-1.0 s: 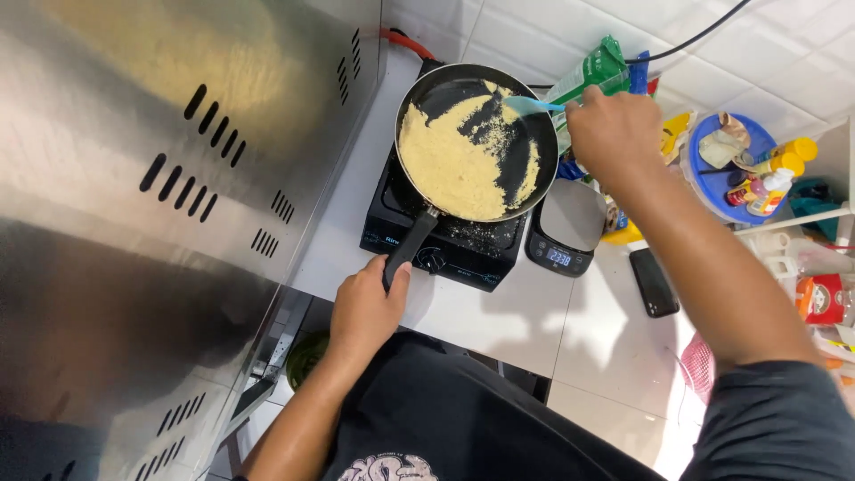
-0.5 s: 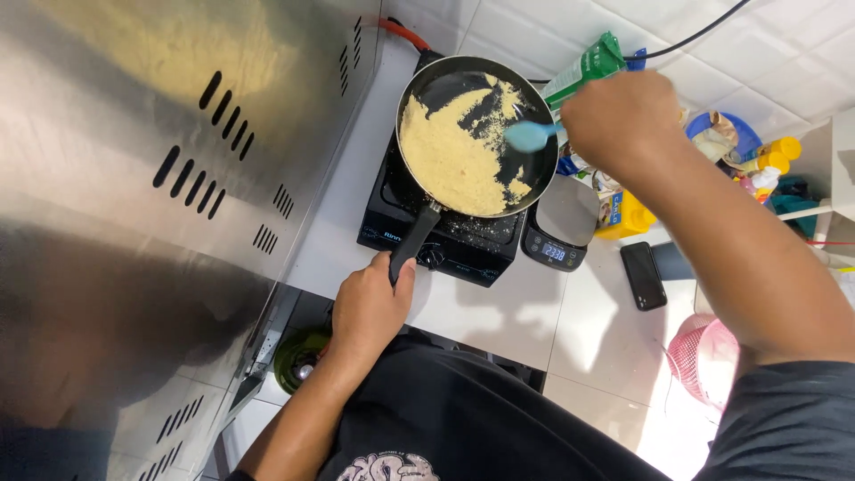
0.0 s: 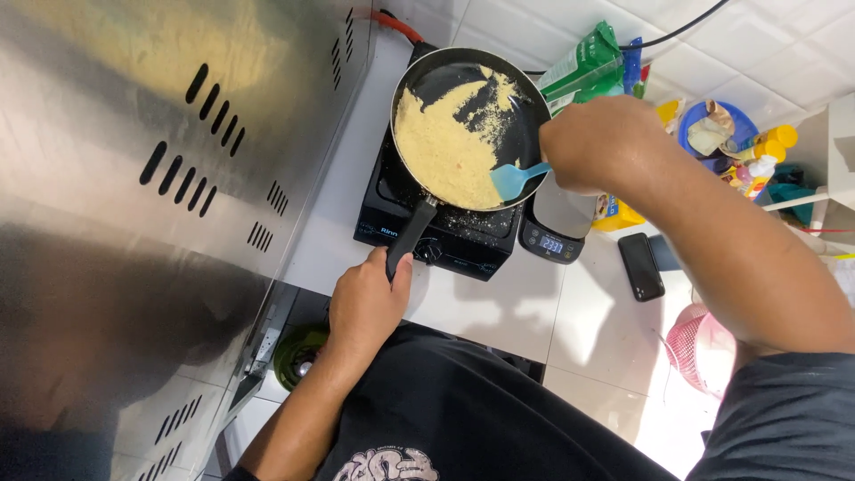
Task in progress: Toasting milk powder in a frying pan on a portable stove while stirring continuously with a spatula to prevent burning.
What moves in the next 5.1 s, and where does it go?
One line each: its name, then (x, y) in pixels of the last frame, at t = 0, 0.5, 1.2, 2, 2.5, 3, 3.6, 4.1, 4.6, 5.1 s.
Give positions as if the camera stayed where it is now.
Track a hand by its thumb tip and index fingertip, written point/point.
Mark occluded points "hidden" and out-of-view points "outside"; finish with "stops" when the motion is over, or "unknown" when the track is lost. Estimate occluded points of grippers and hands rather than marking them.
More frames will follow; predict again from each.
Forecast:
blue silicone spatula: (526, 175) (544, 94) (520, 68) (497, 89) (504, 148) (484, 153) (512, 152) (539, 153) (503, 144) (514, 158)
left hand: (406, 260)/(387, 259) (409, 261)/(393, 261) (413, 261)/(398, 269) (410, 262)/(396, 262) (412, 260)/(395, 259) (412, 259)/(398, 259) (412, 260)/(401, 265) (415, 260)/(401, 266) (410, 255)/(396, 257) (416, 262)/(410, 264)
right hand: (579, 154)/(585, 170) (578, 122)/(575, 136) (588, 76)/(563, 67) (548, 118)/(527, 105) (579, 180)/(550, 167) (539, 182)/(521, 171) (552, 168)/(538, 160) (569, 177)/(557, 171) (542, 163)/(524, 159) (565, 176)/(545, 166)

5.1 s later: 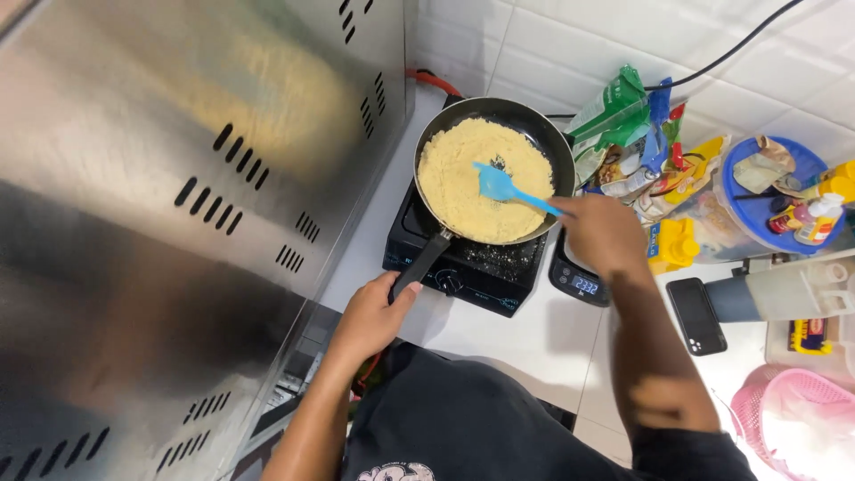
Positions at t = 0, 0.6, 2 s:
blue silicone spatula: (520, 196) (520, 169) (533, 223)
right hand: (569, 214)/(552, 204) (566, 171)/(546, 163) (603, 205)/(556, 213)

